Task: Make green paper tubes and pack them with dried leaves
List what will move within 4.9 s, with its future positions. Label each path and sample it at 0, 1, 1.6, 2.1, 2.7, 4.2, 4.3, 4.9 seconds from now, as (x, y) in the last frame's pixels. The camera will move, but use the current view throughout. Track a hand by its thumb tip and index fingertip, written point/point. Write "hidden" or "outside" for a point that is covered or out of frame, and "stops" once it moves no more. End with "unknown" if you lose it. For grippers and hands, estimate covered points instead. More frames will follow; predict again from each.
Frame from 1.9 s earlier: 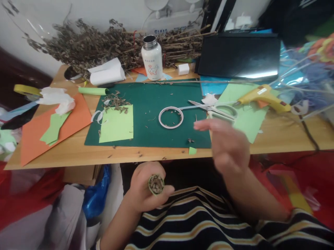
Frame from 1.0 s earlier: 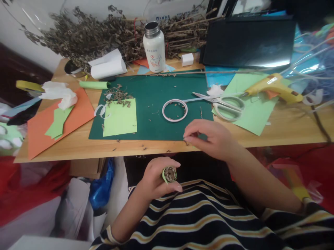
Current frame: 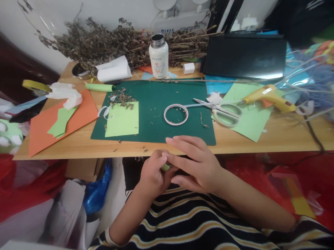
green paper tube packed with dried leaves: (172, 156) (183, 130) (182, 128) (182, 129) (182, 126) (183, 125) (184, 125) (186, 125)
long translucent glue stick: (211, 103) (218, 77) hidden hidden hidden hidden hidden hidden
right hand: (173, 180)/(165, 156) (209, 76)/(208, 79) unknown

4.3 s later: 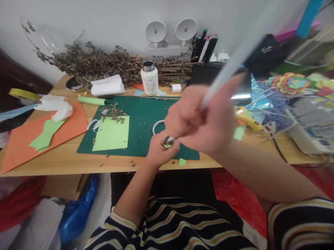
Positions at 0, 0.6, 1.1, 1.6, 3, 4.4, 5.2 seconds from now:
green paper tube packed with dried leaves: (168, 142) (170, 142) (169, 139) (165, 145) (167, 146) (167, 150) (169, 150)
long translucent glue stick: (209, 96) (214, 94) (218, 92) (176, 158) hidden hidden hidden
left hand: (177, 142)/(169, 146) (178, 142)/(172, 146) (178, 138)/(171, 141) (175, 146)/(169, 145) (176, 145)/(171, 149) (175, 148)/(171, 153) (176, 150)/(173, 153)

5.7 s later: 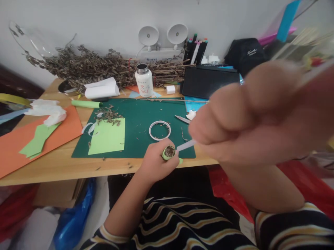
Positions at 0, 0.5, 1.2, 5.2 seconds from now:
green paper tube packed with dried leaves: (168, 153) (168, 156) (168, 157) (170, 175)
long translucent glue stick: (238, 106) (263, 116) (270, 122) hidden
left hand: (174, 154)/(171, 158) (173, 157)/(172, 160) (170, 158)/(171, 160) (175, 174)/(176, 179)

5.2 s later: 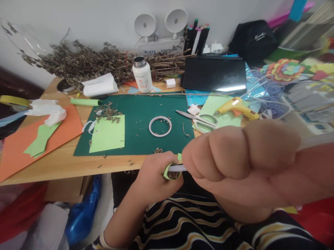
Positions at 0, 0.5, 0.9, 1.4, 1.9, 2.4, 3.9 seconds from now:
green paper tube packed with dried leaves: (171, 172) (170, 171) (162, 196) (151, 227) (155, 237) (159, 233) (148, 124)
long translucent glue stick: hidden hidden (200, 164) (196, 199) (201, 224) (200, 228) (184, 117)

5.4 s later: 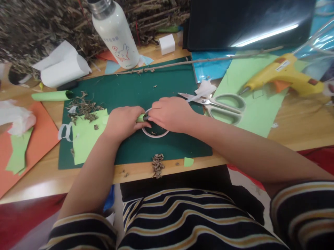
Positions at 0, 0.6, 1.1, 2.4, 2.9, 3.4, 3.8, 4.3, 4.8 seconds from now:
long translucent glue stick: (185, 102) (187, 102) (182, 104) (188, 105) (186, 105) (188, 103) (188, 107) (193, 103) (186, 106)
right hand: (149, 117)/(155, 118) (151, 115)/(156, 115) (147, 117)/(150, 118) (156, 116)/(157, 119) (154, 117)/(156, 118) (156, 114)/(160, 116) (154, 118)/(155, 119) (159, 111)/(161, 113) (152, 117)/(154, 118)

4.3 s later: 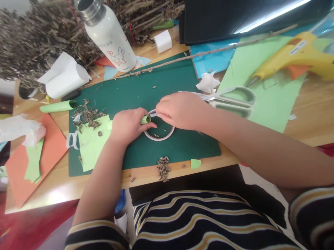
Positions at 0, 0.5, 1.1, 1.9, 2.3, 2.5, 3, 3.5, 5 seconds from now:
long translucent glue stick: (196, 101) (189, 105) (197, 100) (198, 100) (189, 106) (189, 106) (192, 105) (188, 103) (191, 103)
left hand: (157, 124)/(143, 117) (158, 124)/(143, 118) (155, 123)/(143, 118) (153, 123)/(142, 117) (152, 121)/(142, 118) (153, 121)/(142, 118) (153, 122)/(141, 119) (144, 123)/(141, 121) (145, 123)/(142, 123)
right hand: (160, 113)/(162, 115) (154, 119)/(156, 120) (162, 112)/(162, 115) (160, 111)/(162, 113) (155, 120)/(159, 122) (155, 119)/(158, 121) (158, 119)/(162, 120) (156, 119)/(160, 120) (157, 116)/(161, 118)

